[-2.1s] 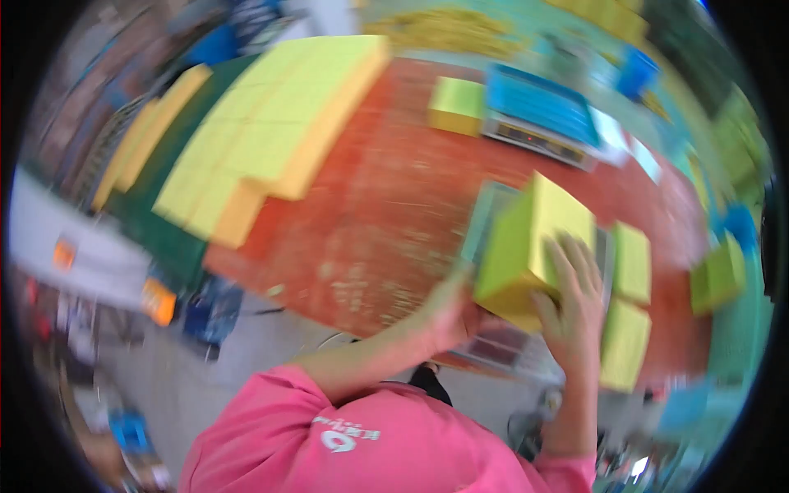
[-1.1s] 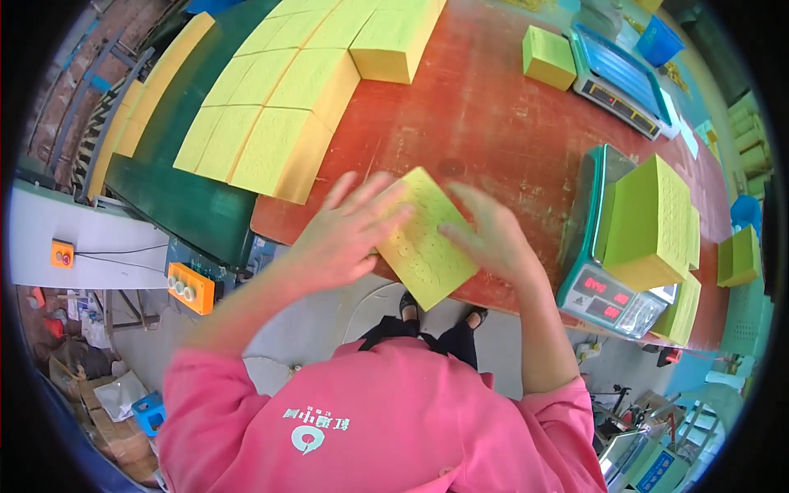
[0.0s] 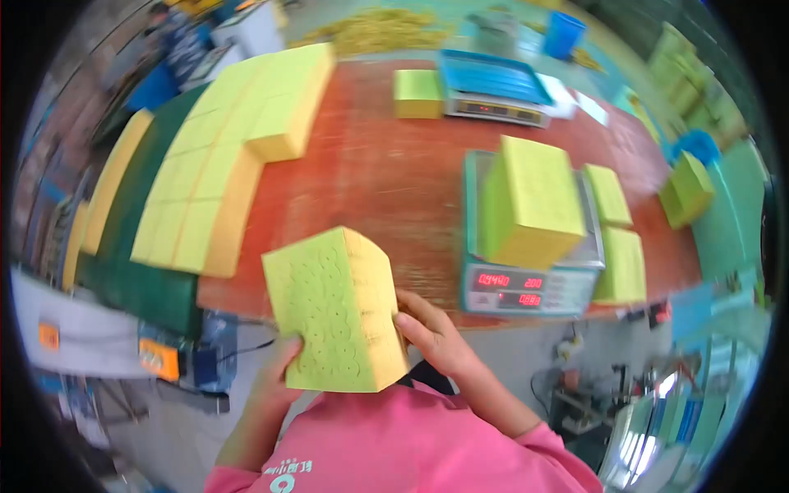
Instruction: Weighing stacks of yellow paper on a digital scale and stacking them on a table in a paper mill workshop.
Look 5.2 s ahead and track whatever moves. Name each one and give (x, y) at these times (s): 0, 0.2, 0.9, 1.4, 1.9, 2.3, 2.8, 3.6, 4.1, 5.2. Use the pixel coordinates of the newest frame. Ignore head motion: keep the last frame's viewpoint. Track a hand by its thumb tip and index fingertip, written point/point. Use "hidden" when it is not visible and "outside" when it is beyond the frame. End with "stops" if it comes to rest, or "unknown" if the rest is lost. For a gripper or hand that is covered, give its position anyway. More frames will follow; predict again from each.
thick yellow paper stack: (530, 203) (530, 203) (530, 203) (530, 203) (547, 248) (543, 226) stops
thick yellow paper stack: (335, 311) (531, 164) (579, 165) (550, 154) (560, 167) (570, 156) stops
medium yellow paper stack: (623, 265) (623, 265) (623, 265) (623, 265) (623, 265) (623, 265) (623, 265) (623, 265) (623, 265) (624, 288)
left hand: (292, 332)/(323, 315) (483, 183)/(491, 169) (585, 133)/(550, 142) (526, 113)/(512, 118) (521, 140)/(519, 137) (364, 237)/(387, 241) (396, 211)/(424, 217) (584, 341)/(592, 339) (635, 305)/(641, 284) (621, 261)/(610, 239)
right hand: (396, 319)/(389, 298) (584, 207)/(560, 193) (603, 182)/(585, 187) (602, 187)/(585, 175) (597, 185)/(576, 173) (645, 288)/(626, 270) (617, 330)/(604, 312) (586, 343)/(572, 335) (614, 372)/(606, 369) (626, 337)/(615, 328)

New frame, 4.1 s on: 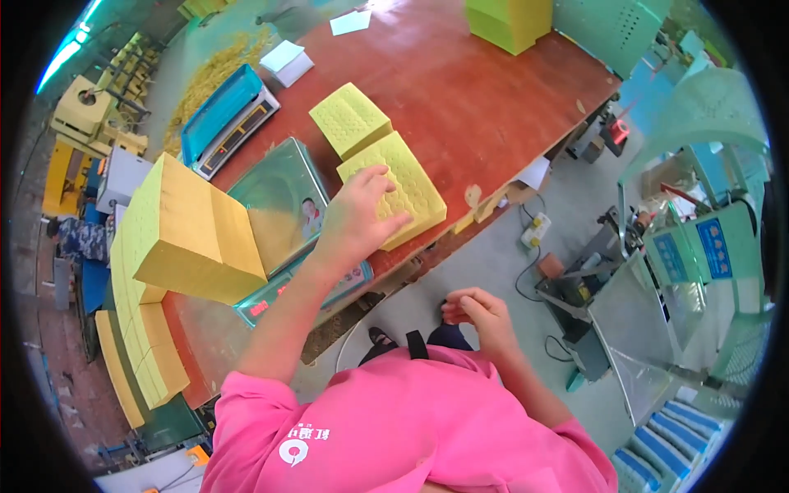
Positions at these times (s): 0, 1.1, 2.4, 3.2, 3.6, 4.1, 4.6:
medium yellow paper stack: (401, 187) (401, 200) (531, 197) (412, 112) (356, 119) (348, 118) (348, 118)
short yellow paper stack: (350, 120) (350, 120) (367, 138) (423, 217) (413, 182) stops
left hand: (403, 221)/(389, 194) (374, 177)/(354, 165) (357, 111)/(340, 106) (437, 217)/(405, 177) (450, 226)/(442, 176) (412, 213)/(406, 188) (404, 207)/(402, 200)
right hand: (463, 298)/(449, 299) (473, 236)/(461, 230) (566, 207)/(553, 199) (435, 105)/(431, 111) (377, 103)/(382, 104) (518, 241)/(508, 239) (502, 258)/(490, 256)

